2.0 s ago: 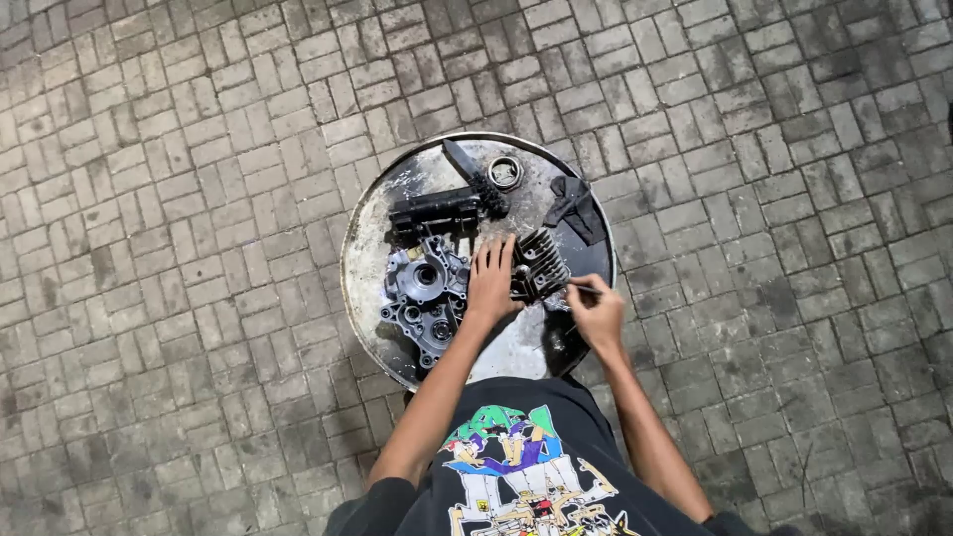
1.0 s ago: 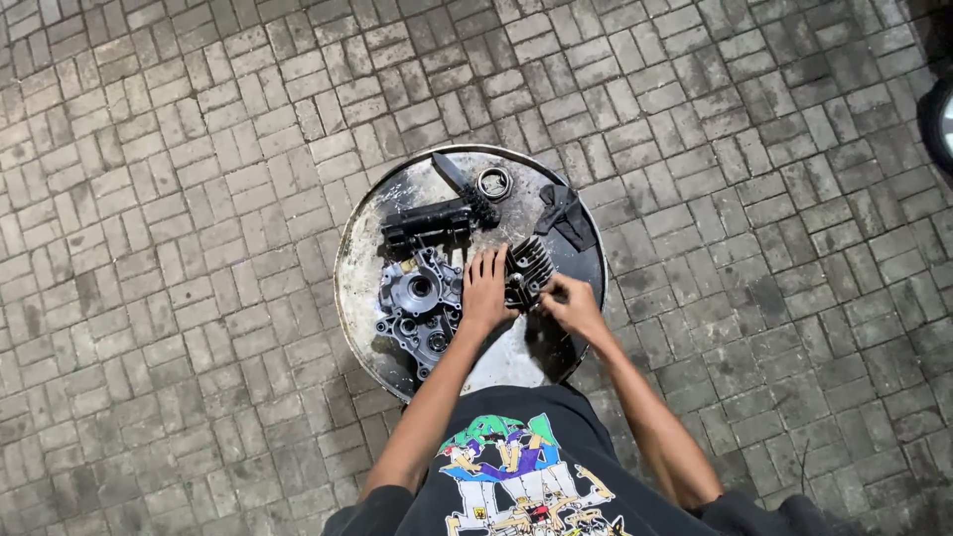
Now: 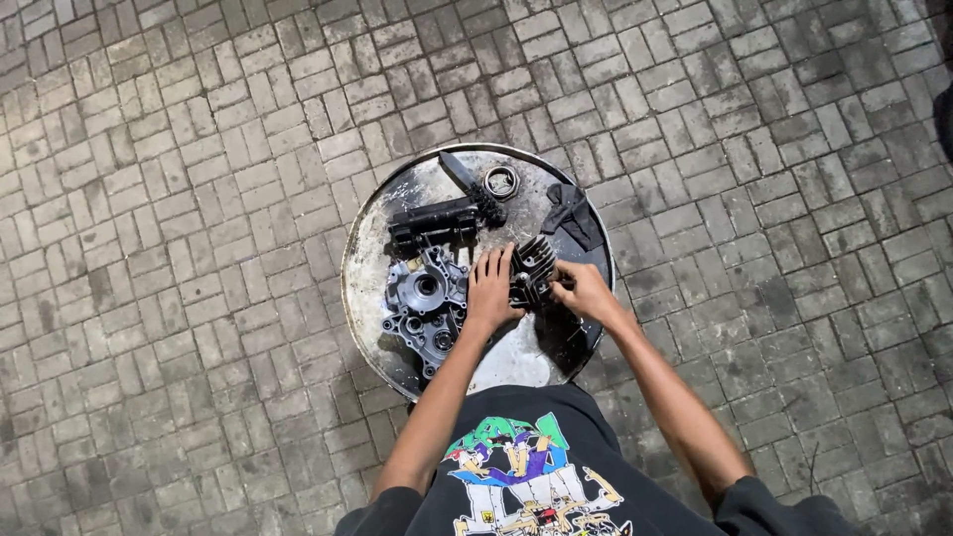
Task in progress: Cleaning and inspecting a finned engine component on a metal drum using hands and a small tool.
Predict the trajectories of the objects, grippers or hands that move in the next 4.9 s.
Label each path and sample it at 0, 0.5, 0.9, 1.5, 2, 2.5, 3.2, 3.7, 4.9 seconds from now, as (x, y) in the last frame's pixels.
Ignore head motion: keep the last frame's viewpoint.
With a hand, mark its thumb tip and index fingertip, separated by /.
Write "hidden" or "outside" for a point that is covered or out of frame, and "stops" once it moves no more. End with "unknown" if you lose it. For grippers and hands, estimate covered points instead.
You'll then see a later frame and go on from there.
black finned cylinder head: (532, 271) (530, 282) (529, 282) (515, 283) stops
small thin metal tool: (554, 277) (590, 297) (598, 303) (556, 298) hidden hidden hidden hidden hidden
left hand: (522, 313)/(511, 243) (509, 316)/(513, 247) (505, 316)/(512, 247) (511, 317)/(489, 258) stops
right hand: (549, 287)/(550, 287) (574, 297)/(575, 286) (593, 301)/(588, 296) (555, 305)/(554, 305) (554, 290)/(553, 290) (552, 294)/(550, 298) (545, 307)/(544, 308) (552, 299)/(552, 300) (548, 303)/(552, 306)

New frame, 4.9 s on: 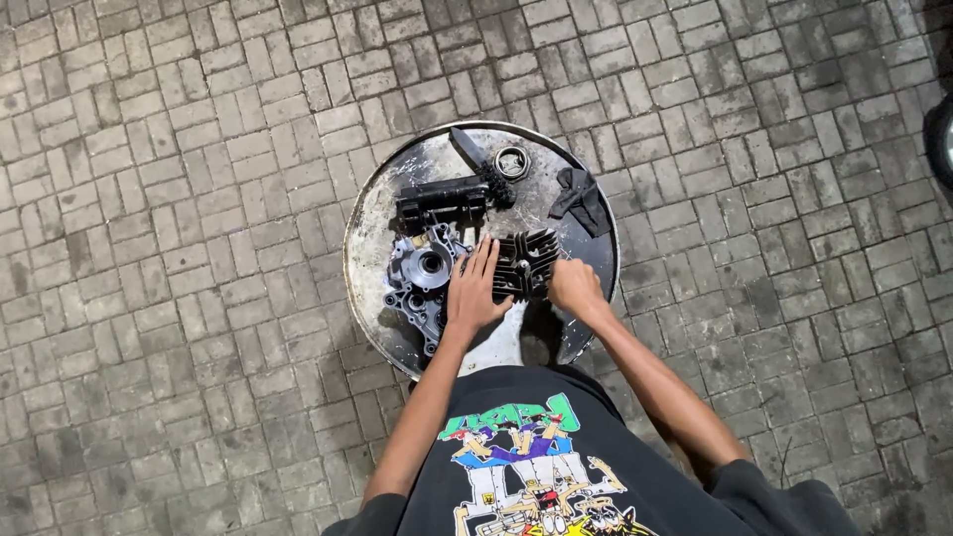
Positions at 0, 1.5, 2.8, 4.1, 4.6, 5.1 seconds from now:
small thin metal tool: hidden (559, 281) (555, 271) (551, 273) (549, 269) (550, 256)

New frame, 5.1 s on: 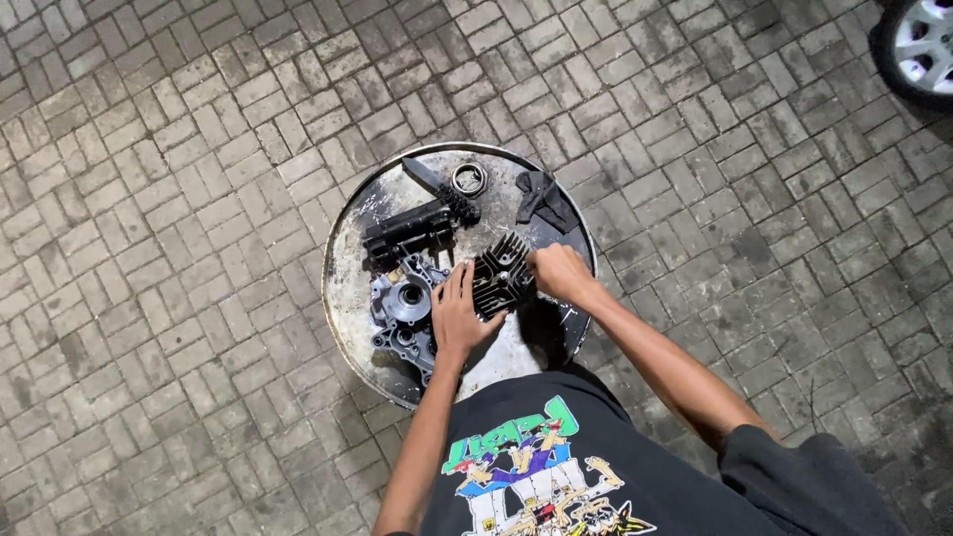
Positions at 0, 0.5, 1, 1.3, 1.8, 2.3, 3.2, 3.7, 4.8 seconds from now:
small thin metal tool: (527, 261) hidden hidden hidden hidden (566, 276) (556, 293) (558, 294) (543, 291)
right hand: (536, 276)/(532, 278) (522, 264)/(528, 266) (516, 279)/(519, 279) (516, 278)/(519, 280) (537, 263)/(545, 259) (573, 290)/(571, 281) (564, 304)/(559, 300) (564, 303)/(561, 301) (547, 309)/(543, 306)

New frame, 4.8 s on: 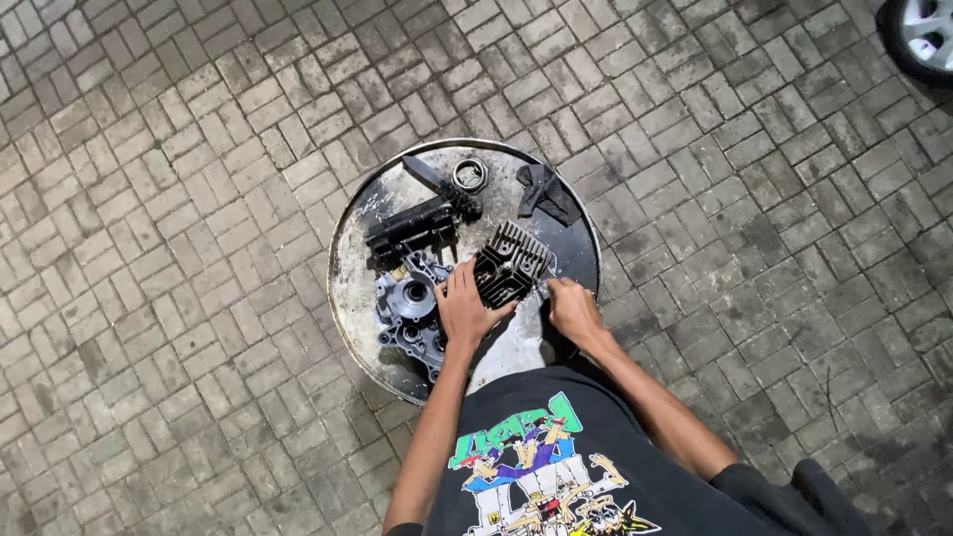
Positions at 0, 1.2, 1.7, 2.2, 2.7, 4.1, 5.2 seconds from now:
small thin metal tool: (546, 283) (554, 283) (552, 259) (522, 236) (525, 231) (560, 230) (512, 242)
right hand: (551, 301)/(547, 299) (552, 294)/(552, 293) (567, 271)/(560, 278) (541, 255)/(537, 252) (529, 244)/(534, 245) (548, 227)/(547, 220) (506, 237)/(503, 238)

